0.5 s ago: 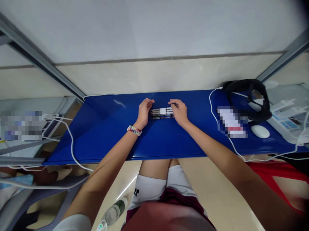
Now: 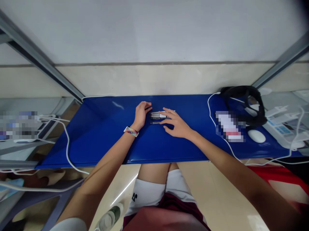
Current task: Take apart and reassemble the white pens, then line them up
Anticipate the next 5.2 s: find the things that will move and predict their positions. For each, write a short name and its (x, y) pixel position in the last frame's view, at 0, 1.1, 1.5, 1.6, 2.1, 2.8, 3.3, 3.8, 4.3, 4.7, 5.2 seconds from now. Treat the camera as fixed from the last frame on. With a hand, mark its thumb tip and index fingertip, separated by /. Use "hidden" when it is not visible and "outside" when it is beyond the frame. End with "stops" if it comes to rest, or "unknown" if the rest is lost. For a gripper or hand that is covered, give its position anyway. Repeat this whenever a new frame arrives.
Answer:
grey translucent pen: (160, 123) (163, 99) (163, 102) (163, 101) (163, 102) (161, 101) (162, 100) (162, 100) (162, 99) (162, 98) (167, 97)
left hand: (146, 100)/(149, 105) (159, 101)/(161, 99) (156, 102)/(157, 101) (156, 102)/(157, 101) (156, 101)/(156, 103) (152, 98)/(150, 108) (155, 101)/(154, 102) (154, 99)/(153, 103) (152, 97)/(151, 104) (151, 101)/(150, 98) (151, 99)/(149, 98)
right hand: (164, 127)/(158, 125) (168, 98)/(169, 100) (170, 100)/(170, 101) (169, 101)/(169, 101) (168, 102)/(169, 102) (169, 101)/(170, 101) (170, 100)/(171, 99) (170, 99)/(171, 99) (172, 98)/(172, 98) (175, 97)/(176, 96) (176, 96)/(177, 96)

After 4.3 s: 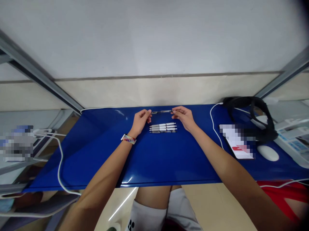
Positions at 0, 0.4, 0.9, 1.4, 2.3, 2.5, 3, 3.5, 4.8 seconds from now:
grey translucent pen: (162, 112) (163, 110) (168, 109) (168, 107) (169, 108) (169, 108) (168, 109) (163, 113) (162, 112)
left hand: (152, 110)/(151, 117) (152, 113)/(150, 111) (151, 112)/(149, 110) (149, 111)/(148, 111) (150, 111)/(148, 110) (150, 111)/(149, 110) (151, 112)/(150, 111) (154, 113)/(153, 118) (155, 115)/(154, 111)
right hand: (173, 111)/(173, 110) (176, 109)/(177, 108) (178, 108)/(178, 108) (178, 109)/(178, 107) (178, 109)/(179, 107) (178, 108)/(179, 107) (177, 108)/(178, 107) (171, 112)/(172, 111) (171, 113)/(172, 112)

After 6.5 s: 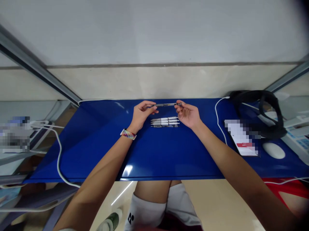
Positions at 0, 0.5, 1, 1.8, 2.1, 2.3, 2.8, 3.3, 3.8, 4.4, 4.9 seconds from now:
left hand: (158, 108)/(155, 105) (157, 106)/(155, 104) (157, 107)/(155, 104) (156, 106)/(154, 104) (156, 106)/(154, 103) (156, 106)/(154, 104) (157, 107)/(155, 104) (157, 107)/(155, 104) (157, 107)/(155, 104) (157, 107)/(154, 104) (160, 112)/(159, 110)
right hand: (181, 104)/(176, 103) (180, 104)/(175, 101) (181, 103)/(175, 101) (181, 104)/(175, 102) (179, 104)/(174, 102) (180, 104)/(176, 101) (180, 104)/(177, 102) (181, 103)/(177, 101) (182, 103)/(178, 100) (182, 102)/(176, 101) (175, 108)/(173, 106)

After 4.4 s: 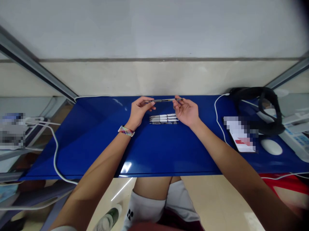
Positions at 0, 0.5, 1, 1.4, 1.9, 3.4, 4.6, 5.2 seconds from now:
grey translucent pen: (163, 101) (164, 106) (165, 112) stops
grey translucent pen: (164, 123) (164, 123) (164, 123) (164, 123) (164, 123) (163, 111) (164, 105) (163, 104)
left hand: (156, 103)/(153, 101) (158, 108)/(158, 107) (158, 113)/(159, 114) (158, 114)/(160, 115) (157, 113)/(159, 115) (160, 108)/(159, 110) (157, 107)/(156, 108) (155, 103)/(154, 109)
right hand: (181, 98)/(175, 98) (174, 104)/(172, 103) (173, 111)/(171, 112) (173, 112)/(171, 113) (174, 112)/(172, 113) (168, 113)/(169, 112) (174, 103)/(173, 102) (174, 103)/(173, 102)

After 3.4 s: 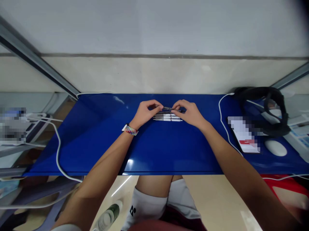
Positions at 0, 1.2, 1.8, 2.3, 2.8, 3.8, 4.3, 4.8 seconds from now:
grey translucent pen: (167, 109) (168, 103) (167, 102) (166, 101) (168, 100) (169, 98) (173, 98) (174, 99)
left hand: (164, 106)/(163, 109) (161, 105)/(159, 106) (159, 101)/(158, 107) (160, 104)/(157, 99) (159, 103)/(158, 103) (154, 100)/(153, 97) (155, 101)/(154, 98) (155, 102)/(153, 101)
right hand: (172, 111)/(173, 111) (179, 102)/(177, 100) (178, 101)/(177, 100) (179, 102)/(179, 100) (180, 102)/(179, 99) (185, 99)/(185, 97) stops

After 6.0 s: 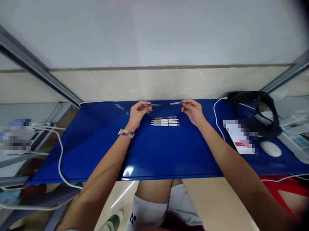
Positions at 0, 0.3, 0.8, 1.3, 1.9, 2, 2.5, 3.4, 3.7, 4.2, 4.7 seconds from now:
grey translucent pen: (171, 103) (172, 103) (171, 103) (172, 104) (171, 104) (171, 104) (164, 108) stops
left hand: (152, 108)/(150, 104) (152, 107)/(150, 103) (150, 104)/(149, 103) (150, 105)/(149, 103) (150, 106)/(149, 104) (150, 106)/(149, 104) (155, 106)/(153, 113) (155, 109)/(154, 106) (156, 110)/(154, 107) (155, 112)/(153, 113) (154, 108)/(154, 106)
right hand: (182, 104)/(183, 102) (182, 104)/(183, 102) (182, 104)/(183, 102) (182, 104)/(183, 102) (182, 103)/(182, 102) (182, 103)/(182, 101) (175, 108)/(175, 106) stops

